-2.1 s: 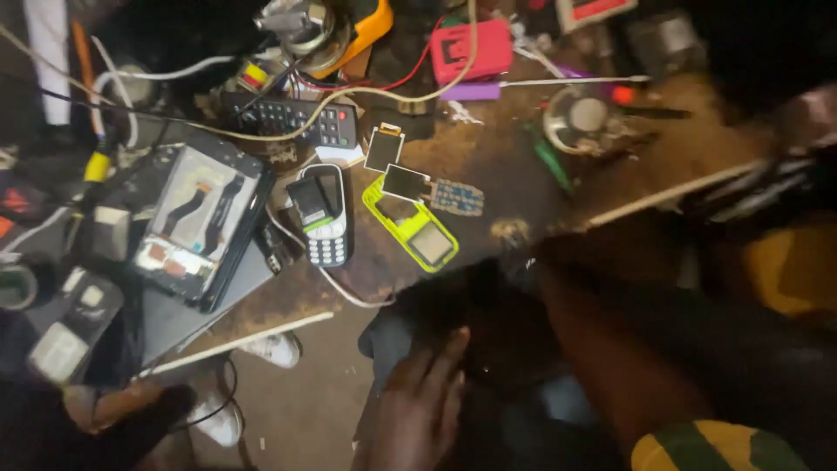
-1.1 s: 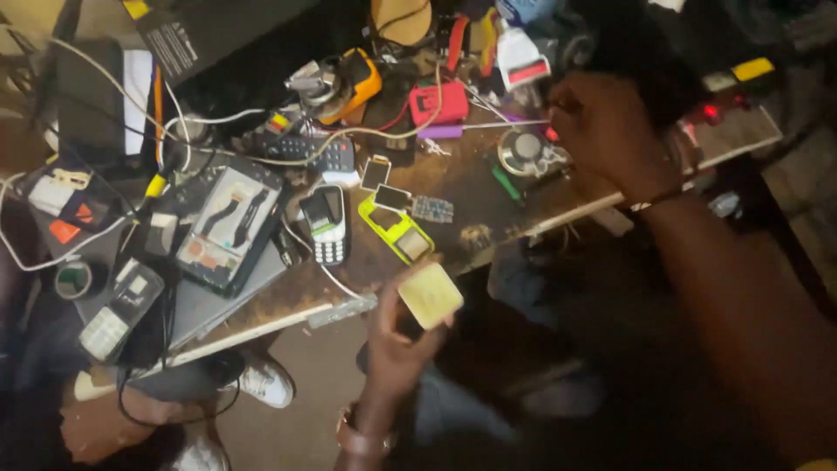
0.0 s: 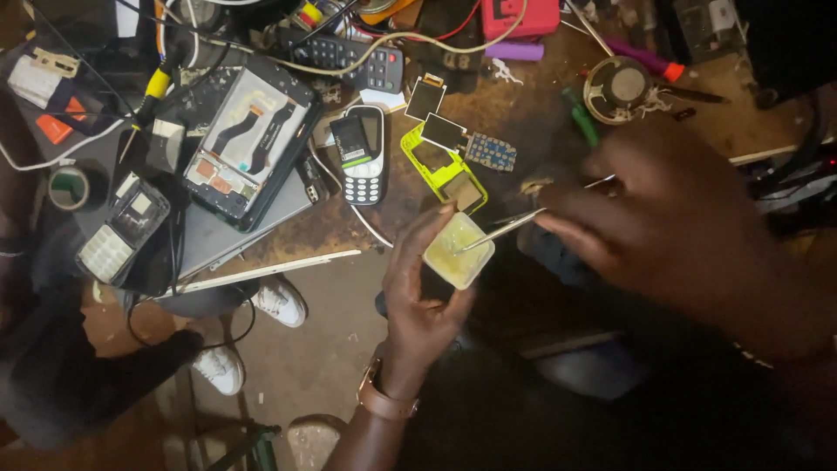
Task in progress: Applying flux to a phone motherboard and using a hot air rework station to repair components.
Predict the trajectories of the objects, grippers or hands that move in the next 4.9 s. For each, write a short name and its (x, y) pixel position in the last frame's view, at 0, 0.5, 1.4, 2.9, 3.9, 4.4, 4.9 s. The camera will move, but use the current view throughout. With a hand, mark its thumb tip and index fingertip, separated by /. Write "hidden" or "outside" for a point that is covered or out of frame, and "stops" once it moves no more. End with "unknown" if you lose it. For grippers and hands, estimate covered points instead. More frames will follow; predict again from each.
small clear tub of yellow flux: (459, 250) (460, 252) (506, 274) (536, 257) stops
thin metal spatula: (534, 215) (531, 210) (590, 121) (548, 127) stops
left hand: (470, 268)/(446, 209) (472, 268)/(449, 212) (509, 300)/(511, 236) (519, 287)/(544, 217) stops
right hand: (543, 218)/(550, 194) (536, 213)/(542, 193) (642, 95)/(639, 95) (559, 114)/(566, 111) (564, 117)/(563, 115) (560, 119)/(563, 116) (555, 117)/(558, 114)

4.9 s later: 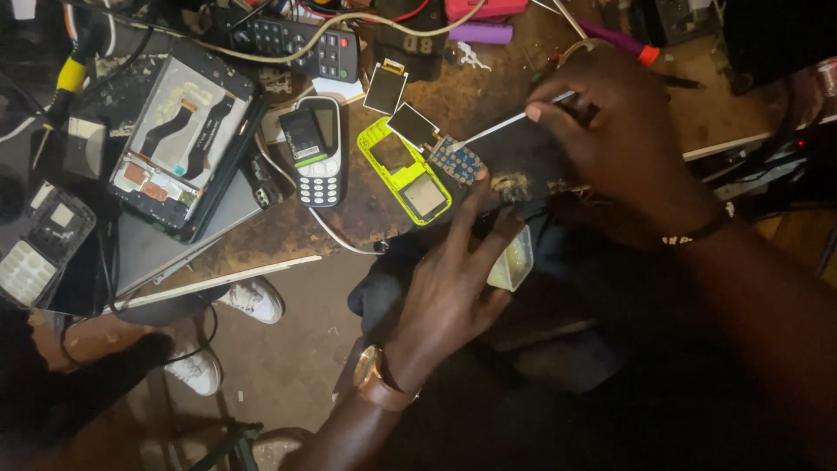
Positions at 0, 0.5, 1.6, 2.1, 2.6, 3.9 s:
small clear tub of yellow flux: (513, 259) (513, 260) (513, 260) (526, 273) stops
thin metal spatula: (517, 118) (507, 122) (506, 120) (520, 123) (508, 131) (526, 138)
left hand: (496, 292)/(516, 219) (494, 290)/(517, 216) (496, 289)/(519, 215) (504, 298)/(531, 234) (506, 310)/(543, 246) (505, 304)/(540, 243)
right hand: (527, 111)/(530, 108) (523, 110)/(526, 109) (520, 106)/(525, 111) (538, 106)/(541, 103) (520, 120)/(525, 119) (541, 124)/(547, 119)

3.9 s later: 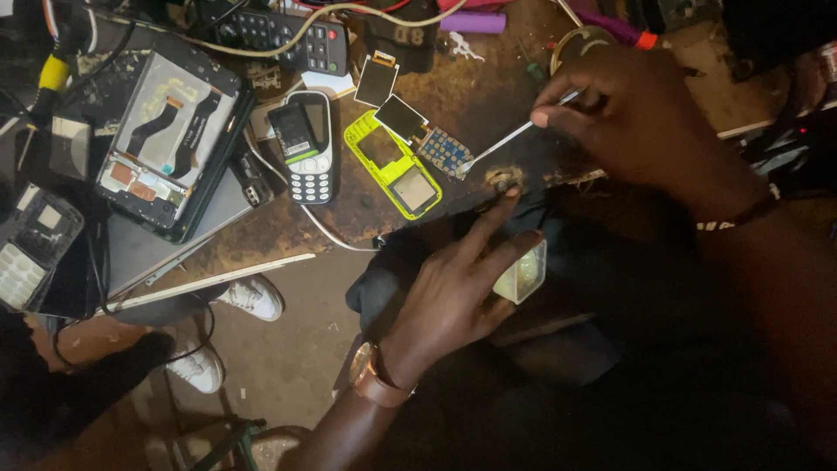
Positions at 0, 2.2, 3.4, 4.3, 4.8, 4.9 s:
small clear tub of yellow flux: (522, 272) (521, 270) (521, 268) (471, 233) (472, 232) (481, 233)
thin metal spatula: (521, 130) (682, 20) hidden (542, 200) (568, 185) (591, 135)
left hand: (502, 299)/(536, 237) (501, 294)/(534, 231) (499, 296)/(533, 232) (476, 252)/(455, 192) (476, 255)/(457, 191) (484, 260)/(468, 193)
right hand: (536, 116)/(542, 110) (799, 4)/(795, 8) unknown

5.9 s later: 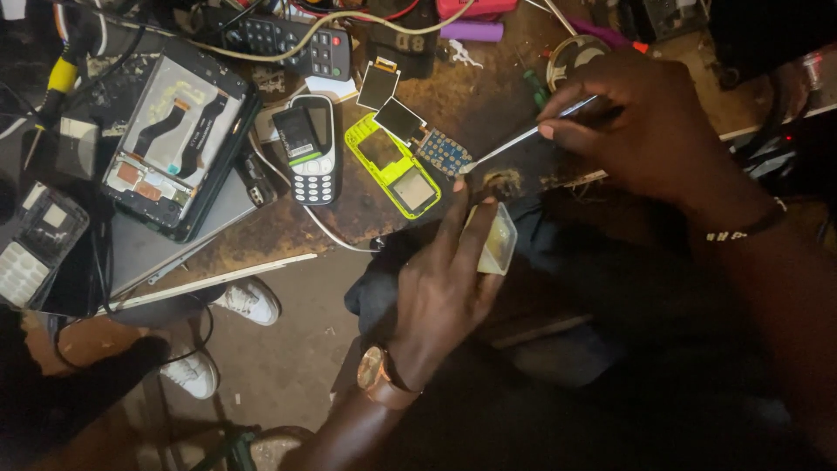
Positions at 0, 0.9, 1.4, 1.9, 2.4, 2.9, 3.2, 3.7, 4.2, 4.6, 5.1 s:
thin metal spatula: (530, 133) (517, 135) (530, 131) (529, 124) (532, 117) (570, 170) (555, 173) (565, 170) (529, 119) (520, 116) (516, 115)
left hand: (496, 256)/(488, 203) (486, 258)/(473, 199) stops
right hand: (539, 130)/(542, 118) (530, 128)/(533, 119) (544, 127)/(547, 119) (541, 123)/(545, 115) (547, 114)/(549, 104) (594, 159)/(594, 147) (575, 163)/(573, 156) (578, 164)/(578, 152) (539, 115)/(541, 106) (534, 114)/(535, 105) (530, 112)/(535, 104)

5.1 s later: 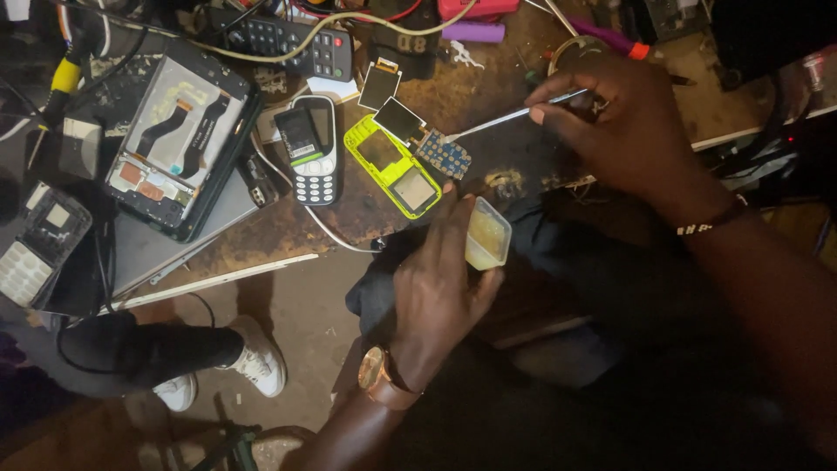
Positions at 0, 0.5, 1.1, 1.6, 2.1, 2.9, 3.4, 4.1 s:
thin metal spatula: (515, 115) (509, 112) (535, 117) (562, 132) (551, 180) (540, 109) (540, 120) (525, 131)
right hand: (530, 113)/(535, 104) (527, 106)/(531, 99) (549, 113)/(551, 107) (578, 116)/(578, 106) (566, 174)/(561, 162) (559, 102)/(560, 94) (554, 118)/(555, 110) (542, 128)/(540, 119)

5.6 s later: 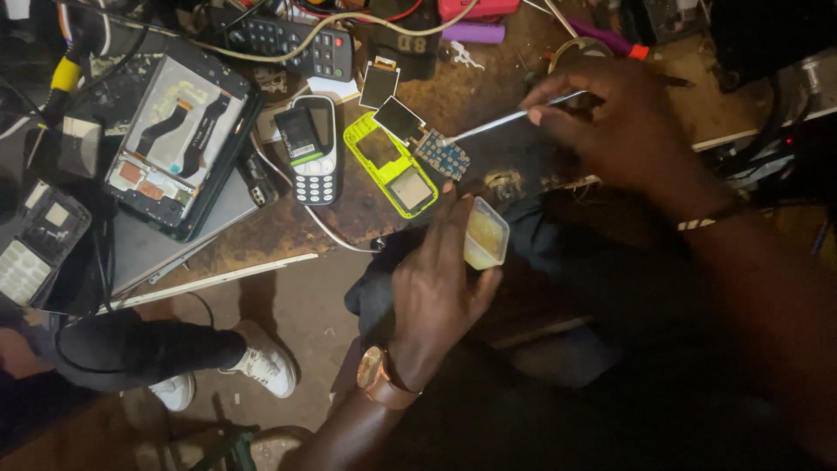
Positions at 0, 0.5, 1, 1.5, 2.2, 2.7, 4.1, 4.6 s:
small clear tub of yellow flux: (485, 234) (486, 236) (491, 239) (525, 282) hidden hidden hidden hidden
thin metal spatula: (515, 116) (549, 130) (593, 29) (582, 26) stops
left hand: (495, 257)/(467, 198) (495, 260)/(468, 199) (503, 263)/(472, 202) (517, 311)/(532, 249) (487, 209)/(470, 201) (584, 218)/(593, 207) (477, 249)/(461, 235) (446, 182)/(421, 153)
right hand: (529, 112)/(525, 105) (568, 127)/(565, 116) (679, 28)/(686, 14) (658, 56)/(675, 43) (816, 59)/(800, 43) outside unknown

